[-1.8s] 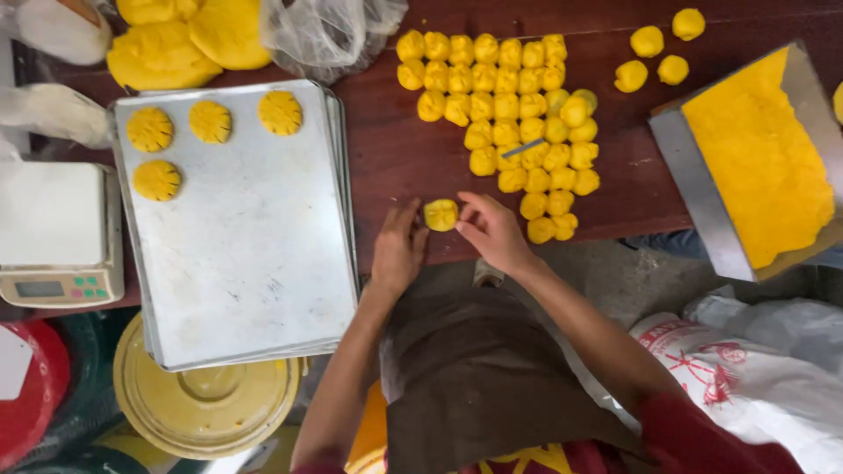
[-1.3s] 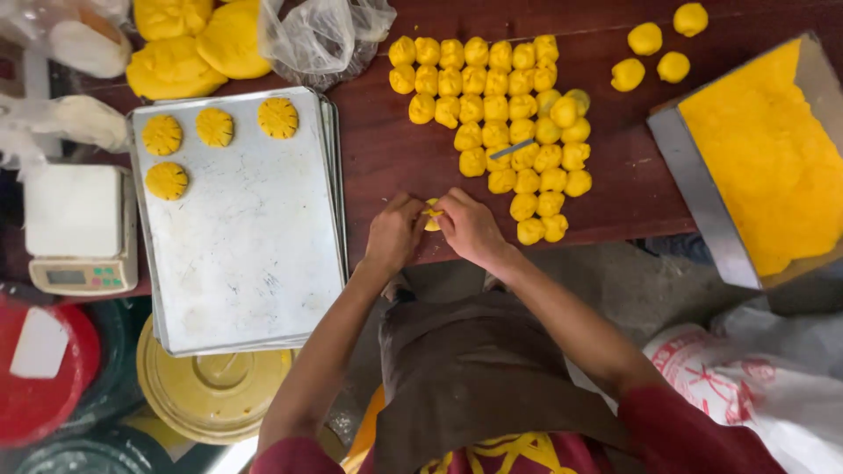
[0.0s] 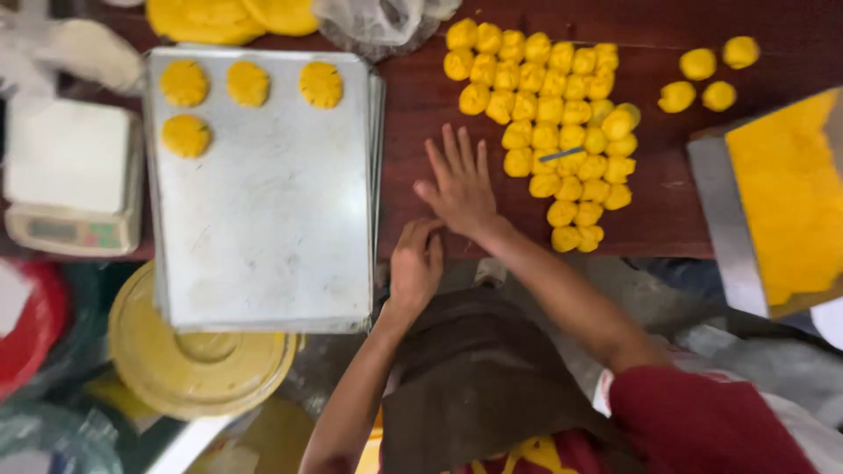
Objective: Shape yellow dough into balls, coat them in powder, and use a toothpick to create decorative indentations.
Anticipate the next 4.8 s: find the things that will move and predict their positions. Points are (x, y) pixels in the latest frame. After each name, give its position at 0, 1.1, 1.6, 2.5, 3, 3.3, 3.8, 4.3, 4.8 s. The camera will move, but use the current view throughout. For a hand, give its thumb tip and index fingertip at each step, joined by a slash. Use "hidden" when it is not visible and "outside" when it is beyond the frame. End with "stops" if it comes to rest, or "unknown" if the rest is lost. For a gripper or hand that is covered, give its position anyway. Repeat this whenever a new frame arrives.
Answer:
yellow dough piece: hidden (438, 204) (450, 204) (466, 209) (481, 212) (474, 217) (475, 214) (488, 224) (459, 219)
thin metal blade: (561, 155) (525, 152) (549, 162) (541, 195) (534, 220) (522, 232) (507, 222) (545, 228) (518, 231)
left hand: (433, 235)/(437, 218) (461, 250)/(451, 210) (480, 240)/(458, 198) (468, 206)/(464, 188) (487, 210)/(475, 186) (478, 215)/(471, 184) (487, 215)/(481, 177) (501, 227)/(496, 197) (465, 219)/(473, 197)
right hand: (417, 181)/(428, 141) (534, 165)/(532, 144) (550, 168)/(548, 155) (517, 223)/(516, 211) (536, 218)/(534, 214) (538, 228)/(534, 223) (525, 220)/(519, 214) (553, 219)/(549, 218) (537, 225)/(533, 221)

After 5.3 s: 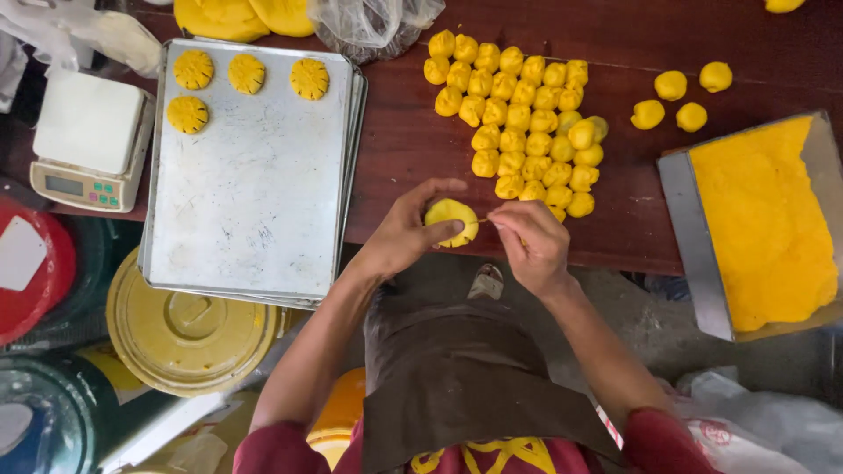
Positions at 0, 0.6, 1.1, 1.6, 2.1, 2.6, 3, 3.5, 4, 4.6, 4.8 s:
yellow dough piece: (450, 222) (431, 225) (440, 220) (438, 233) (426, 228) (452, 230) (445, 238) (420, 226) (440, 238) (521, 264) (573, 292)
thin metal blade: (482, 220) (451, 226) (478, 225) (490, 236) (463, 228) (482, 230) (495, 226) (498, 197) stops
left hand: (460, 226)/(464, 191) (442, 227)/(450, 183) (445, 221)/(459, 205) (442, 234)/(450, 213) (433, 232)/(442, 200) (460, 231)/(465, 196) (452, 240)/(456, 197) (410, 216)/(422, 207) (432, 237)/(440, 219) (516, 251)/(514, 253) (571, 271)/(568, 272)
right hand: (501, 223)/(495, 218) (470, 223)/(463, 219) (498, 228)/(491, 221) (506, 235)/(498, 232) (478, 231)/(472, 224) (499, 231)/(493, 225) (508, 224)/(501, 219) (478, 212)/(482, 198) (449, 242)/(452, 224) (527, 274)/(541, 250) (577, 301)/(587, 282)

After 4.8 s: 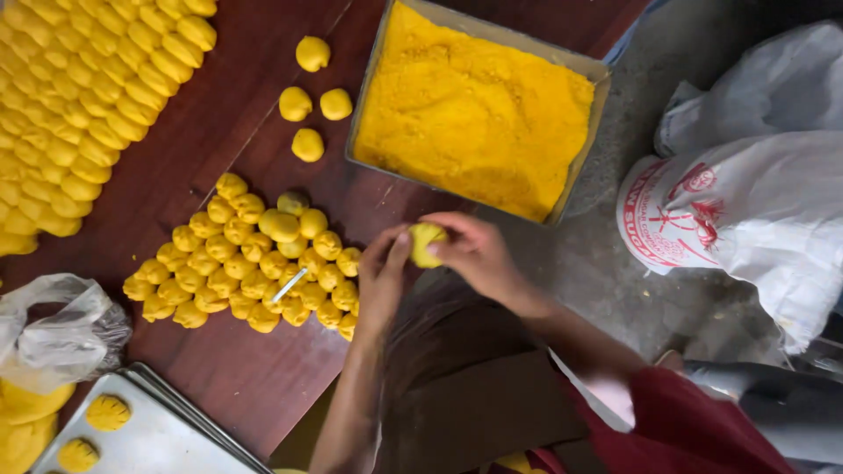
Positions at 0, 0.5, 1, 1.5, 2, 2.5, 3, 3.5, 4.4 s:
yellow dough piece: (427, 245) (550, 198) (547, 194) (540, 191) (534, 188) (443, 142) (439, 138) (463, 116) (269, 367)
left hand: (403, 237)/(410, 231) (516, 170)/(515, 100) (454, 109)/(460, 94) (426, 135)/(438, 124) (426, 126)/(429, 111) (387, 153)/(383, 141) (347, 227)/(343, 218) (346, 216)/(341, 205) (259, 383)/(263, 361)
right hand: (434, 252)/(427, 224) (558, 201)/(567, 182) (553, 194)/(561, 177) (549, 192)/(555, 173) (539, 190)/(544, 173) (472, 172)/(470, 150) (452, 195)/(431, 144) (494, 97)/(469, 92) (249, 375)/(249, 360)

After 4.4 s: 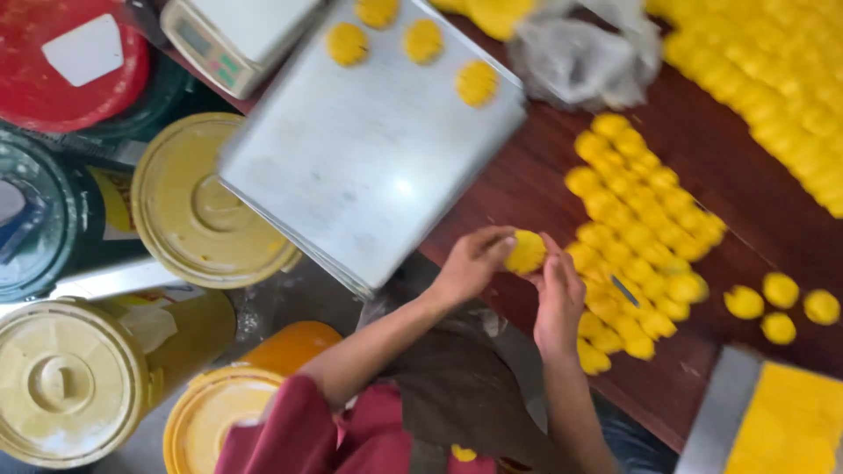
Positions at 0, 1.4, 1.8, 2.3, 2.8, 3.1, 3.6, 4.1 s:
yellow dough piece: (524, 252) (379, 82) (382, 79) (389, 82) stops
yellow dough piece: (580, 257) (580, 257) (580, 257) (580, 257) (554, 247) (517, 263) stops
left hand: (508, 239)/(513, 231) (361, 103)/(353, 68) (409, 135)/(391, 79) (567, 276)/(587, 249) (547, 250)/(553, 234) (502, 276)/(523, 233) (513, 258)/(519, 253) (508, 257)/(521, 245)
right hand: (554, 256)/(538, 234) (398, 100)/(404, 86) (441, 222)/(454, 199) (536, 347)/(544, 325) (611, 363)/(619, 343) (534, 296)/(548, 277) (522, 267)/(529, 259) (520, 265)/(535, 244)

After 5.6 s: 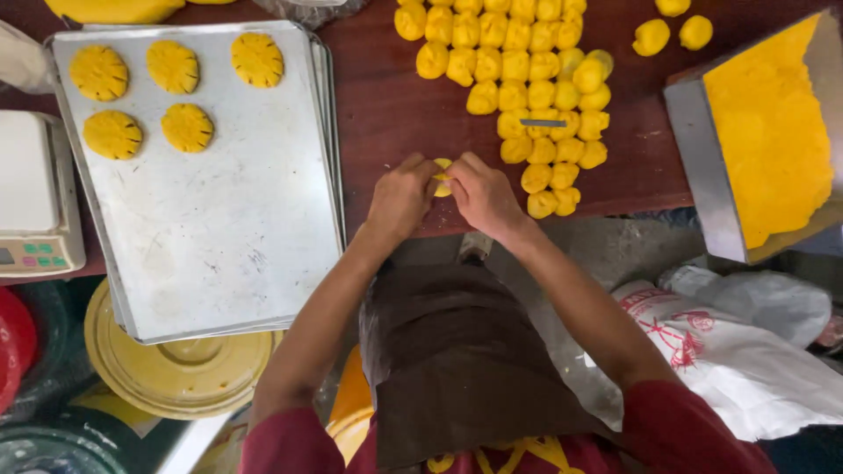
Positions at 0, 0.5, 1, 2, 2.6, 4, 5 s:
yellow dough piece: (441, 176) (447, 175) (444, 186) (450, 183) (448, 172) (447, 181) (468, 195)
thin metal blade: (543, 122) (543, 122) (543, 122) (538, 123) hidden (493, 181) (489, 202)
left hand: (436, 176)/(436, 169) (443, 183)/(442, 173) (430, 192)/(435, 179) (446, 184)/(444, 165) (482, 222)/(460, 172) (440, 179)/(437, 158) (476, 195)/(473, 167)
right hand: (449, 178)/(451, 170) (459, 182)/(456, 170) (453, 179)/(454, 173) (548, 145)/(555, 118) (565, 126)/(567, 119) (499, 199)/(498, 187) (505, 204)/(505, 202)

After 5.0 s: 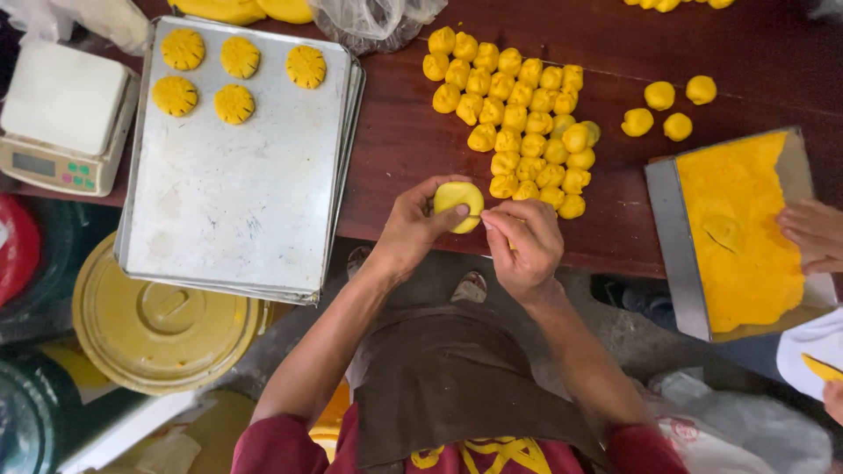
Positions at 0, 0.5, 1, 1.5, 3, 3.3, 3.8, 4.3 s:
yellow dough piece: (458, 207) (456, 202) (471, 217) (468, 208) (466, 214) (474, 219) (464, 215) (454, 217)
thin metal blade: (476, 216) (487, 221) (532, 231) (496, 214) (509, 224) (496, 222) (499, 218) (513, 222)
left hand: (465, 207)/(468, 184) (461, 210)/(474, 175) (478, 222)/(485, 190) (478, 212)/(487, 180) (473, 214)/(482, 198) (484, 226)/(490, 189) (472, 215)/(481, 197) (460, 214)/(467, 202)
right hand: (487, 218)/(487, 214) (504, 223)/(505, 219) (541, 229)/(542, 224) (511, 218)/(511, 212) (524, 227)/(524, 223) (514, 224)/(511, 218) (514, 220)/(513, 215) (523, 224)/(522, 219)

